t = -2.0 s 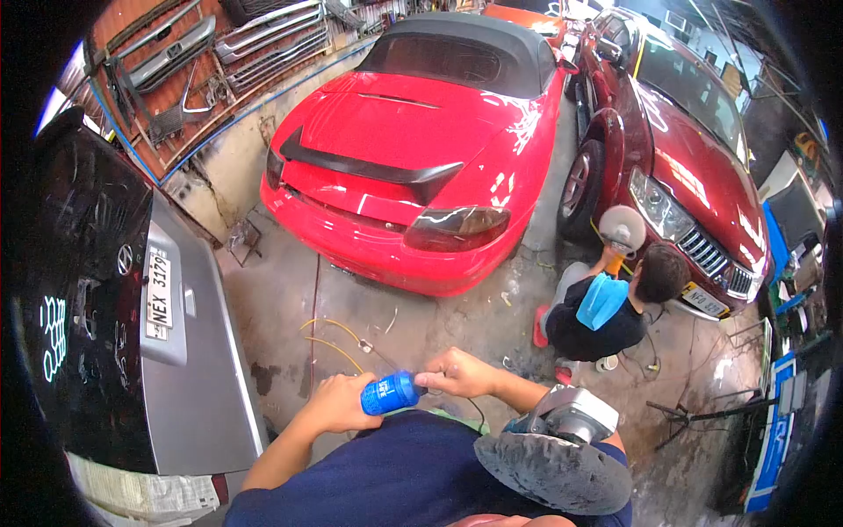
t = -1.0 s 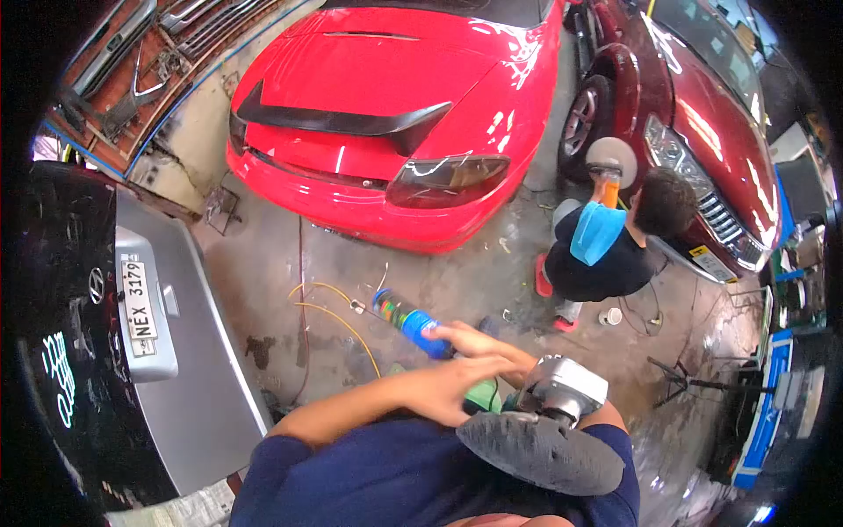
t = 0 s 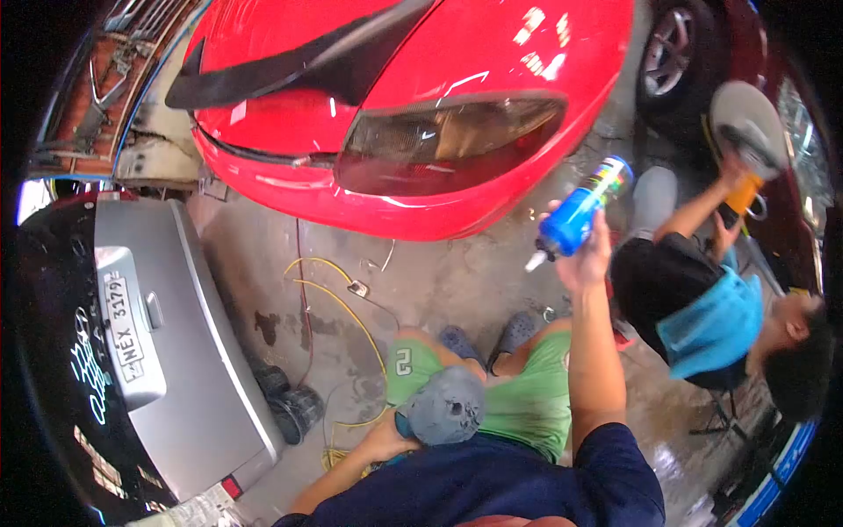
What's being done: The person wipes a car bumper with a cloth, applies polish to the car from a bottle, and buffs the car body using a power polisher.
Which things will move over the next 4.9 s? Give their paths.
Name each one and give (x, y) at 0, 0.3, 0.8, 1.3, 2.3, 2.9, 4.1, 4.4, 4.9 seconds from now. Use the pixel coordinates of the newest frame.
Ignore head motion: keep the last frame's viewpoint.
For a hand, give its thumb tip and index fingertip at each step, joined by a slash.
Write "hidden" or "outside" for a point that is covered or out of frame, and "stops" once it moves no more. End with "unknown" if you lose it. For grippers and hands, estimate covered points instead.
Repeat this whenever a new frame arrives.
blue and black polish bottle: (584, 208) (542, 244) (545, 271) (525, 278) (488, 291) (465, 288) (472, 287) (463, 292) (460, 295)
teal power polisher with gray pad: (435, 411) (452, 370) (472, 348) stops
light blue microfiber cloth: (713, 325) (713, 325) (713, 325) (713, 325) (535, 229) (494, 215) (572, 166) (597, 156) (549, 180)
left hand: (419, 445)/(398, 405) (420, 395)/(411, 374) (509, 227)/(531, 204) (516, 280)/(528, 292) (494, 295)/(489, 295) (472, 292)/(469, 291) (478, 309)/(469, 304) (467, 311)/(459, 311) (465, 312)/(458, 313)
right hand: (603, 211)/(570, 195) (559, 246)/(535, 231) (564, 270)/(542, 259) (529, 285)/(550, 282) (487, 262)/(505, 238) (463, 204)/(490, 185) (535, 153)/(561, 124) (594, 118)/(608, 111) (565, 148)/(580, 146)

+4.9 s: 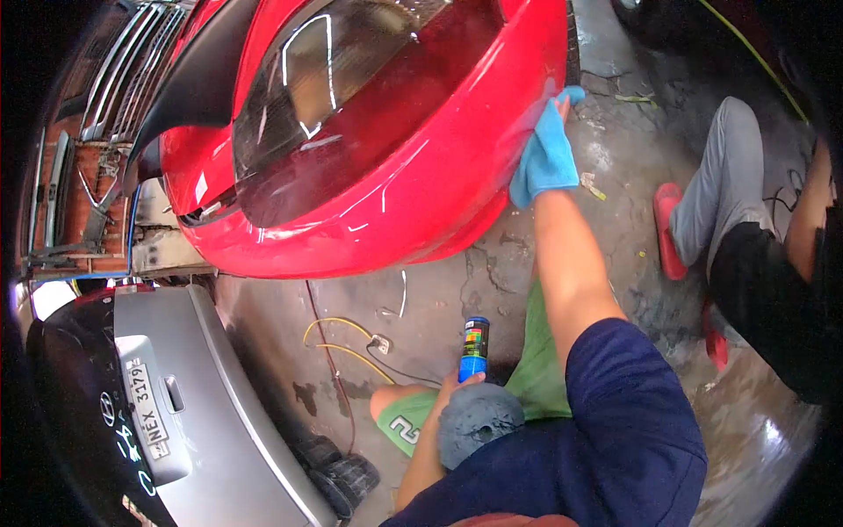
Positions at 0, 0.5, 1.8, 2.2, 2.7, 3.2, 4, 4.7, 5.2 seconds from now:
blue and black polish bottle: (474, 350) (489, 346) (508, 341) (491, 360) (504, 369) (507, 372) (512, 365) (513, 360) (519, 362)
light blue microfiber cloth: (545, 155) (512, 204) (295, 237) (387, 215) (337, 259) (284, 262) (357, 245) (322, 240) (353, 245)
left hand: (483, 374)/(477, 374) (492, 373)/(485, 373) (515, 372)/(504, 359) (493, 386)/(489, 375) (499, 390)/(501, 375) (503, 393)/(504, 377) (506, 388)/(508, 368) stops
right hand: (551, 101)/(574, 93) (525, 165)/(535, 163) (254, 291)/(227, 274) (362, 320)/(333, 277) (332, 335)/(308, 317) (275, 324)/(239, 310) (345, 325)/(297, 301) (292, 319)/(253, 280) (346, 313)/(317, 299)

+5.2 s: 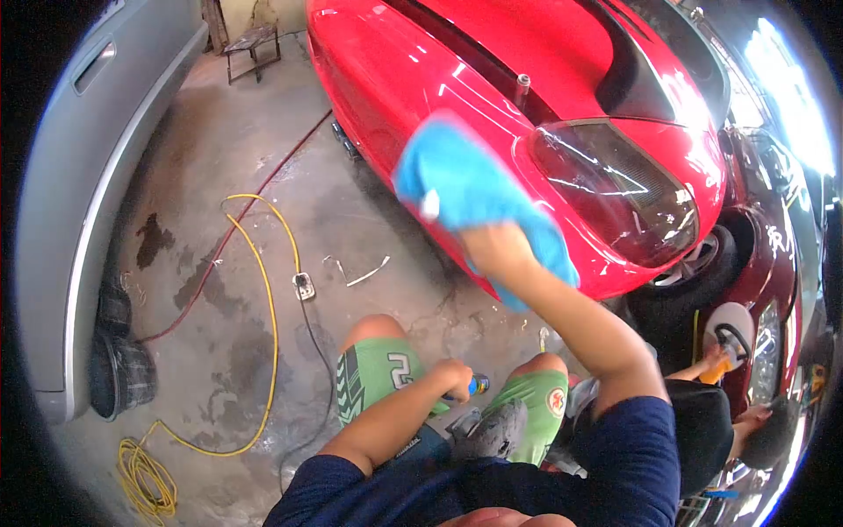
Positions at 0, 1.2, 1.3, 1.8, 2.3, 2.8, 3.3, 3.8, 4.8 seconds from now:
blue and black polish bottle: (477, 385) (460, 378) (459, 377) (464, 377) (475, 377) (450, 349) (445, 347) (446, 360) (466, 370)
light blue microfiber cloth: (481, 204) (417, 221) (462, 283) (567, 250) (414, 97) (369, 38) (350, 48) (431, 105) (623, 279)
left hand: (457, 402)/(457, 389) (443, 392)/(444, 382) (443, 393)/(444, 383) (447, 396)/(445, 384) (454, 395)/(457, 382) (430, 364)/(428, 361) (430, 357)/(426, 353) (431, 377)/(425, 368) (451, 379)/(445, 368)
right hand: (458, 238)/(458, 203) (420, 246)/(393, 221) (464, 294)/(442, 261) (531, 286)/(561, 240) (376, 92)/(401, 22) (335, 35)/outside (341, 75)/(326, 46) (395, 111)/(417, 49) (592, 281)/(627, 262)

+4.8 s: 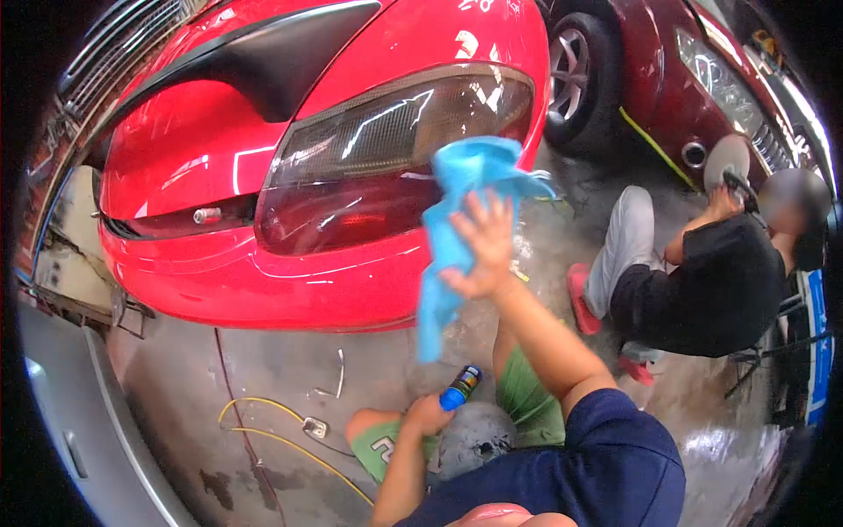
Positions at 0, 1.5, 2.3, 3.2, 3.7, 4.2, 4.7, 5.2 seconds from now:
blue and black polish bottle: (460, 389) (437, 396) hidden (461, 381) (455, 389) (447, 406) (460, 385) hidden
light blue microfiber cloth: (468, 231) (478, 277) (480, 344) (567, 329) (572, 168) (548, 124) (624, 298) (809, 275)
left hand: (452, 409)/(444, 402) (433, 436)/(425, 431) (438, 421)/(431, 417) (443, 422)/(436, 420) (444, 424)/(437, 424) (443, 427)/(436, 427) (442, 417)/(435, 417) (447, 399)/(439, 398)
right hand: (437, 272)/(451, 211) (450, 259)/(476, 244) (466, 340)/(459, 311) (543, 318)/(550, 297) (517, 226)/(532, 178) (544, 98)/(534, 102) (596, 287)/(591, 256) (774, 259)/(786, 212)

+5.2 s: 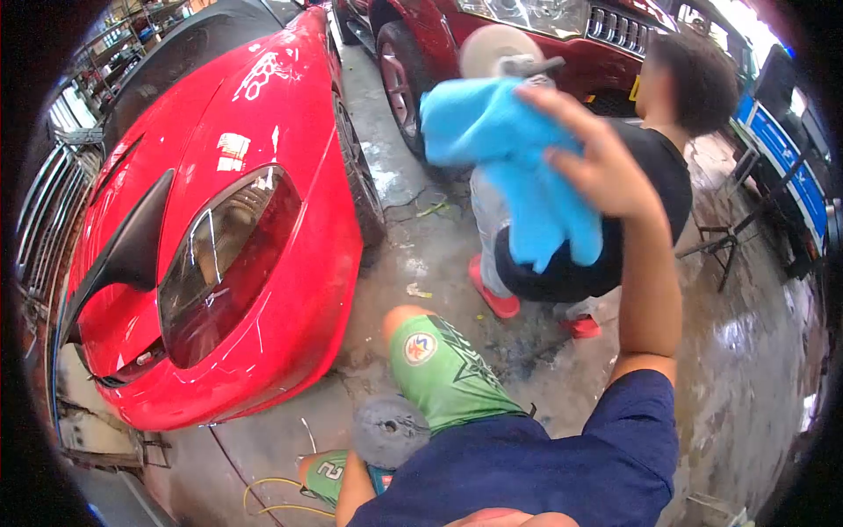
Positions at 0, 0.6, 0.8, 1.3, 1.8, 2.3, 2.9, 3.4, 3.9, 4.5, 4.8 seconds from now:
blue and black polish bottle: hidden hidden hidden (341, 391) (366, 358) (179, 345) (212, 350) (327, 379) (321, 371) (170, 385) (195, 363)
light blue microfiber cloth: (516, 158) (658, 148) (663, 142) (543, 180) stops
left hand: (381, 424)/(378, 425) (380, 427)/(377, 430) (385, 433)/(382, 436) (347, 399)/(349, 400) (350, 400)/(362, 396) (333, 415)/(354, 414) (315, 411)/(318, 401) (287, 417)/(285, 402) (289, 421)/(295, 411) (352, 405)/(366, 410) (354, 404)/(368, 409)
right hand: (557, 155)/(526, 92) (689, 141)/(690, 124) (662, 127)/(668, 111) (360, 354)/(367, 351) (361, 337)/(355, 362) (182, 364)/(162, 324) (219, 373)/(196, 334) (329, 367)/(326, 372) (309, 369)/(313, 364) (181, 408)/(162, 379) (204, 388)/(182, 351)

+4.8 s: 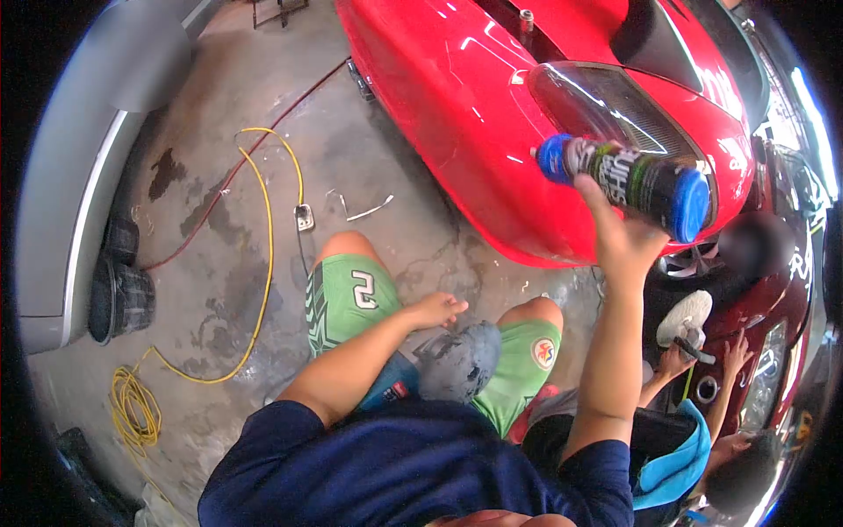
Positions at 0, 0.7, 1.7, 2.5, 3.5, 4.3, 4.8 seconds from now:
blue and black polish bottle: (622, 182) (680, 317) (636, 318) (615, 324) (623, 334) (598, 339) (594, 335)
teal power polisher with gray pad: (441, 368) (427, 356) (408, 349) (413, 351) (430, 356) stops
left hand: (467, 304)/(457, 314) (443, 299)/(433, 305) (426, 306)/(415, 315) (431, 313)/(420, 322) (447, 315)/(436, 324) (447, 308)/(437, 314) (449, 306)/(437, 309)
right hand: (578, 182)/(627, 152) (676, 313)/(691, 314) (636, 315)/(641, 317) (621, 320)/(616, 321) (625, 333)/(627, 332) (586, 334)/(610, 331) (590, 332)/(598, 327)

